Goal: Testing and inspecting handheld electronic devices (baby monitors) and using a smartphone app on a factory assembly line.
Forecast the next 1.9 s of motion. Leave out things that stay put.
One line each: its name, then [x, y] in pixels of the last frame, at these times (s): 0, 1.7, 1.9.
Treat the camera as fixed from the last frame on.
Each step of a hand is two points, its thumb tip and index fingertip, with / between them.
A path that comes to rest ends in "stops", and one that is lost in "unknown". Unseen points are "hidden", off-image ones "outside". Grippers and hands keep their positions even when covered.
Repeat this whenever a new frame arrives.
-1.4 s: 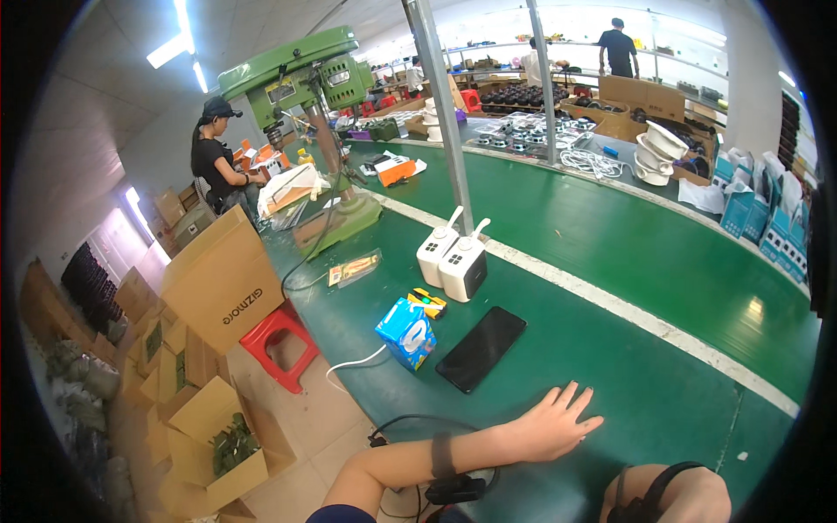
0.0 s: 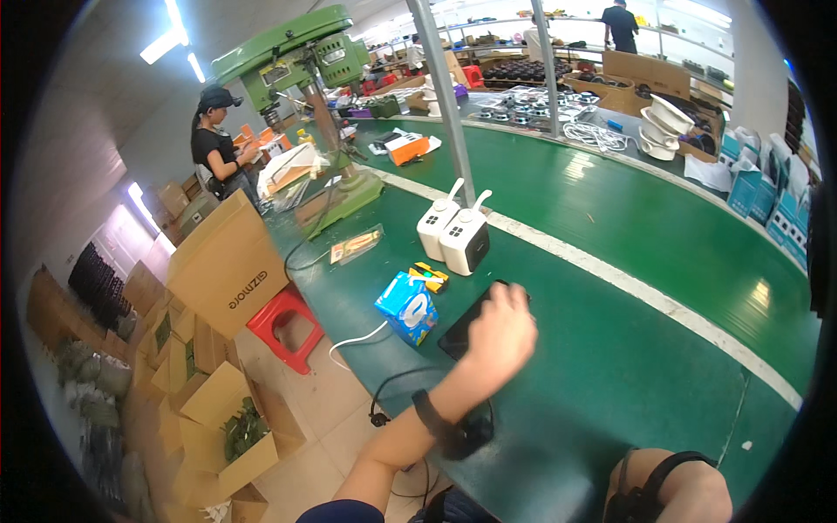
left hand: [529, 323]/[515, 296] [550, 313]/[568, 293] [608, 339]/[645, 300]

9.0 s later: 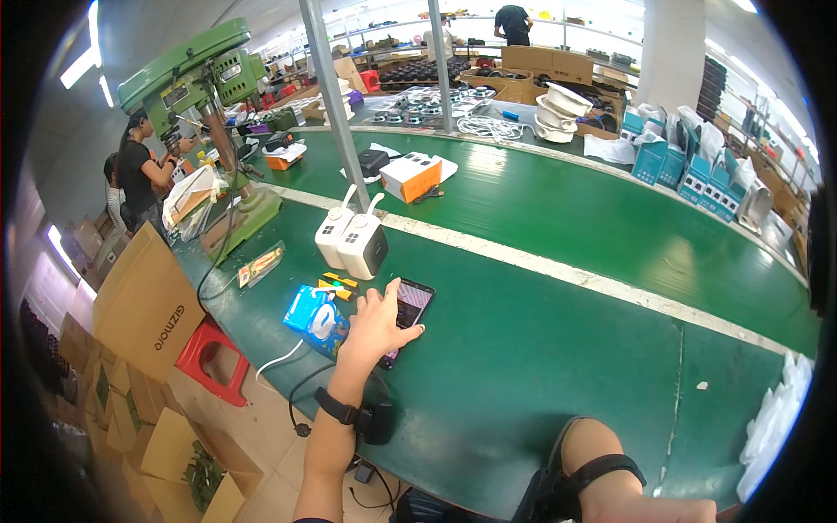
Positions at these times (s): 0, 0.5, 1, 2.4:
black handheld electronic device: [370, 162] [370, 162] [370, 162] [402, 169]
left hand: [417, 332]/[393, 279] [416, 330]/[391, 273] [408, 326]/[392, 271] [561, 403]/[576, 400]

